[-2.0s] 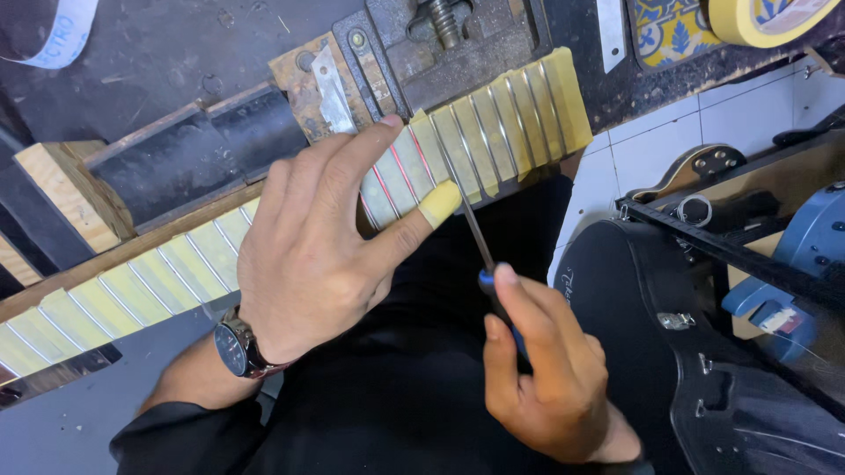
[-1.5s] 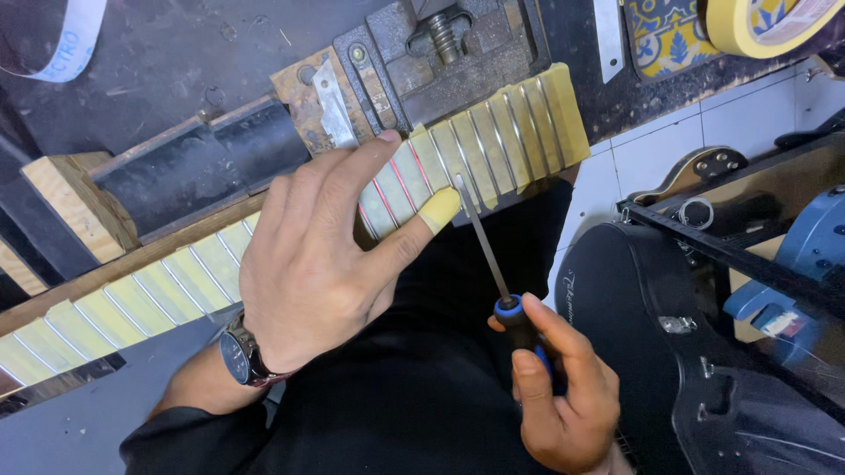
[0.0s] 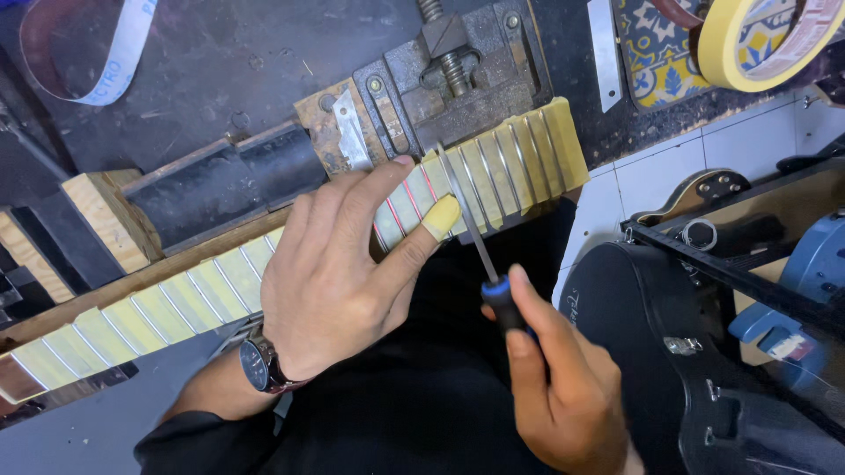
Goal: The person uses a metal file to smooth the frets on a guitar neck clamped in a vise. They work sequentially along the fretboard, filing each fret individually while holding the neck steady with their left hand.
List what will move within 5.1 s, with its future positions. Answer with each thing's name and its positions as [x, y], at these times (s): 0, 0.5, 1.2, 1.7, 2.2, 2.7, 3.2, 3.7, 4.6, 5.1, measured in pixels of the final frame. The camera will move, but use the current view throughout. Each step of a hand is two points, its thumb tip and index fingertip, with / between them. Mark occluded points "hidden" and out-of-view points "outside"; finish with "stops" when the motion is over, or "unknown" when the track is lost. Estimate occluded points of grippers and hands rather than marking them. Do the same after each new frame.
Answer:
metal file with black and blue handle: [492, 280] [487, 272] [506, 320] [510, 290] [494, 289] [505, 285] [494, 292] [485, 268] [500, 316] [499, 309]
left hand: [424, 232]/[446, 199] [421, 234]/[441, 204] [440, 247]/[408, 169] [431, 233]/[425, 230] [442, 250]/[408, 173] [425, 237]/[444, 231] [409, 237]/[436, 234] [423, 235]/[449, 218] [427, 233]/[434, 236] [448, 241]/[406, 181]
right hand: [518, 335]/[516, 276] [509, 328]/[512, 269] [524, 368]/[532, 323] [529, 343]/[535, 286] [512, 340]/[515, 285] [526, 338]/[526, 279] [509, 343]/[509, 287] [505, 323]/[503, 258] [501, 362]/[515, 330] [501, 357]/[509, 321]

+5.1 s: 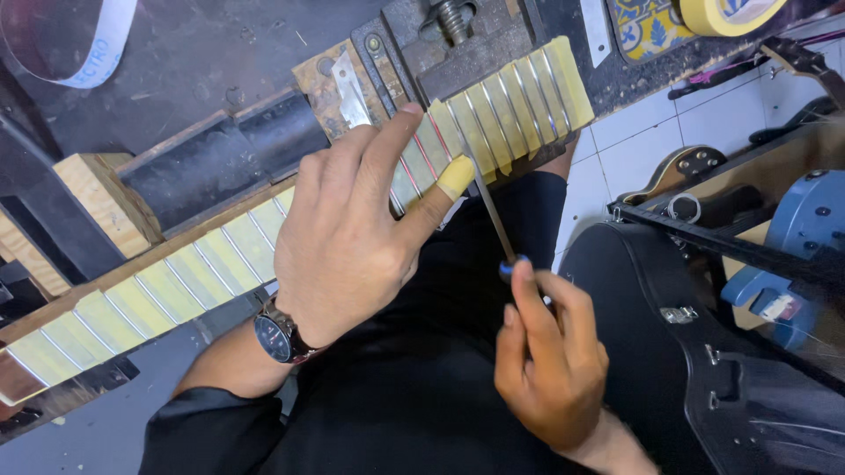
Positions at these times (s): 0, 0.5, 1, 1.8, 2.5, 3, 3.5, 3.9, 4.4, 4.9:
metal file with black and blue handle: [511, 259] [509, 248] [497, 227] [516, 271] [487, 208] [492, 213] [534, 203] [518, 260] [508, 244] [505, 204]
left hand: [458, 188]/[412, 127] [434, 175]/[454, 145] [408, 170]/[450, 140] [433, 186]/[462, 164] [443, 184]/[460, 165] [450, 188]/[416, 119] [441, 183]/[443, 171] [438, 181]/[442, 167] [453, 190]/[411, 119] [445, 198]/[409, 119]
right hand: [517, 308]/[523, 268] [514, 300]/[525, 253] [508, 287]/[523, 233] [515, 315]/[527, 281] [495, 255]/[496, 209] [496, 263]/[505, 217] [536, 262]/[560, 206] [526, 308]/[536, 266] [515, 285]/[518, 248] [517, 255]/[526, 207]

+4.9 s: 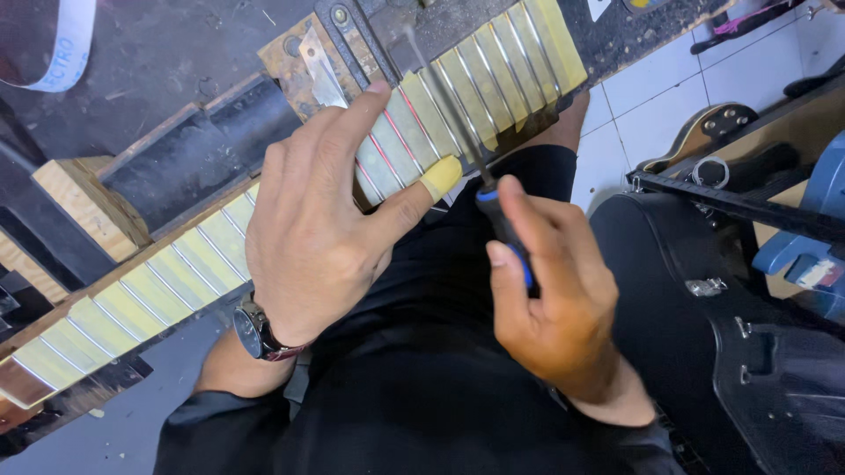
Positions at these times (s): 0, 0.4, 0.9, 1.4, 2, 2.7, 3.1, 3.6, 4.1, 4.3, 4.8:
metal file with black and blue handle: [488, 186] [511, 236] [489, 198] [493, 205] [528, 237] [524, 234] [520, 198] [461, 205] [409, 281] [415, 304] [393, 294]
left hand: [423, 185]/[378, 101] [420, 171]/[437, 150] [439, 176]/[401, 118] [426, 169]/[445, 143] [419, 164]/[456, 146] [432, 178]/[453, 148] [400, 167]/[424, 154] [383, 209]/[355, 192] [333, 238]/[297, 210] [319, 229]/[289, 213] [318, 230]/[282, 209]
right hand: [505, 241]/[510, 188] [540, 285]/[540, 225] [528, 242]/[509, 189] [527, 251]/[511, 195] [561, 279]/[545, 236] [546, 277]/[540, 233] [546, 256]/[542, 200] [489, 273]/[490, 201] [432, 345]/[435, 284] [433, 369]/[445, 310] [420, 357]/[423, 295]

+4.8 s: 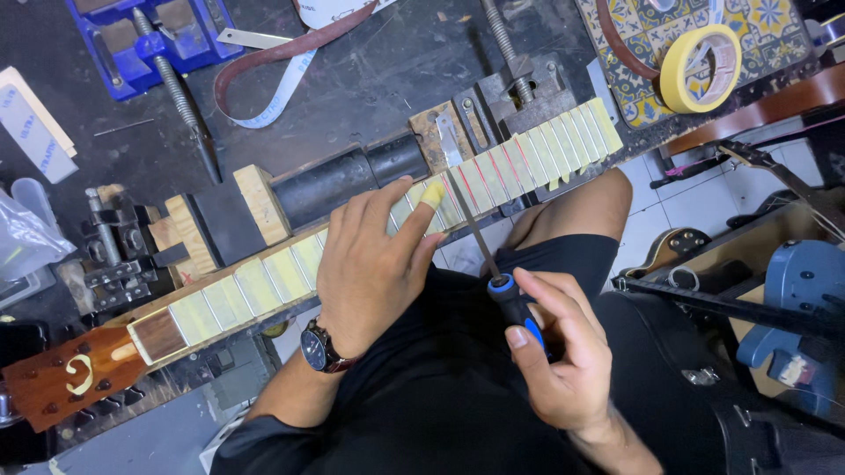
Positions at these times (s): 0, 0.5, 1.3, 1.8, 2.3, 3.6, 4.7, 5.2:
metal file with black and blue handle: [496, 276] [477, 248] [524, 183] [539, 198] [553, 200] [504, 281] [475, 286] [455, 246]
left hand: [438, 231]/[423, 209] [439, 228]/[411, 203] [527, 353]/[543, 333] [531, 371]/[556, 359] [535, 361]/[556, 354] [430, 238]/[387, 200] [398, 232]/[422, 232] [391, 224]/[425, 220]
right hand: [516, 326]/[520, 277] [495, 295]/[499, 246] [536, 238]/[538, 183] [550, 248]/[555, 197] [558, 249]/[567, 201] [531, 332]/[521, 275] [488, 327]/[489, 289] [471, 289]/[465, 242]

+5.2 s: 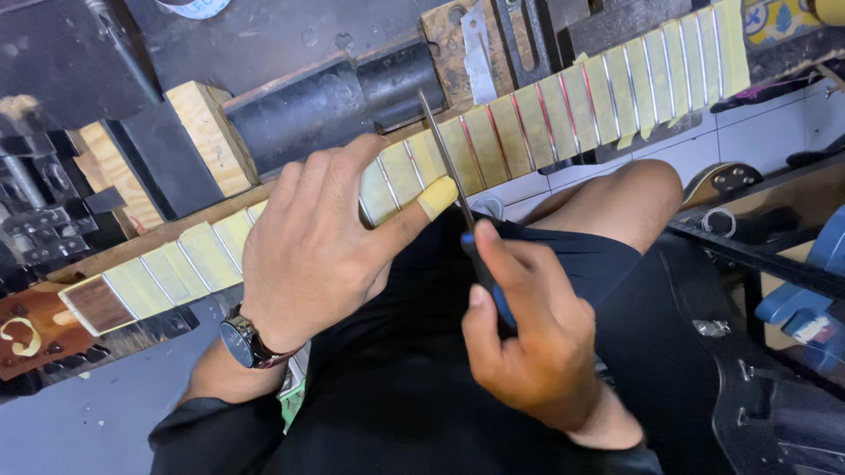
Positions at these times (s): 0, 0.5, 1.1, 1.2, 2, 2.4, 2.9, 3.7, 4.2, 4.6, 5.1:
metal file with black and blue handle: [471, 230] [478, 240] [476, 239] [492, 283] [479, 244] [475, 236] [479, 247] [487, 267] [495, 268] [495, 275] [493, 285]
left hand: [386, 194]/[433, 190] [404, 208]/[428, 205] [392, 204]/[421, 206] [391, 204]/[428, 198] [394, 210]/[422, 209] [390, 215]/[423, 210] [399, 214]/[425, 212] [394, 215]/[431, 208] [406, 203]/[430, 206] [423, 204]/[416, 201] [426, 214]/[383, 148]
right hand: [486, 286]/[485, 230] [501, 294]/[498, 234] [500, 299]/[495, 236] [513, 339]/[510, 278] [505, 302]/[500, 239] [498, 294]/[490, 228] [497, 301]/[491, 239] [508, 325]/[503, 260] [514, 325]/[516, 263] [514, 333]/[517, 269] [509, 340]/[509, 279]

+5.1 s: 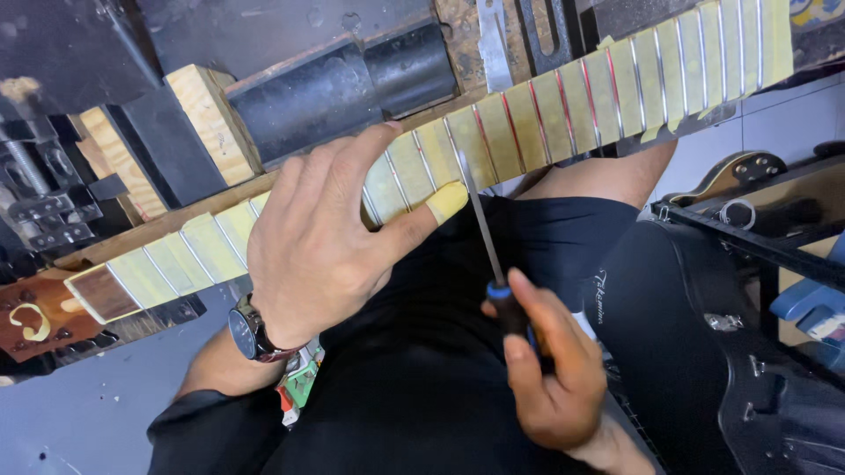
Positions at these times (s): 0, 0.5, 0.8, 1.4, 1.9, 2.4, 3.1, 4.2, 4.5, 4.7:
metal file with black and blue handle: [499, 282] [515, 255] [504, 294] [479, 219] [479, 216] [467, 194] [494, 264] [510, 303] [479, 198] [506, 289]
left hand: [431, 209]/[387, 138] [432, 204]/[390, 132] [430, 212]/[392, 134] [400, 193]/[433, 196] [390, 195]/[429, 199] [421, 200]/[432, 179] [407, 201]/[438, 206] [408, 204]/[431, 205] [406, 203]/[428, 205] [412, 205]/[440, 191]
right hand: [514, 340]/[515, 277] [530, 318]/[541, 251] [514, 349]/[523, 289] [499, 282]/[496, 217] [497, 278]/[499, 211] [488, 259]/[488, 191] [512, 320]/[512, 262] [530, 359]/[527, 301] [500, 259]/[494, 188] [523, 342]/[521, 287]

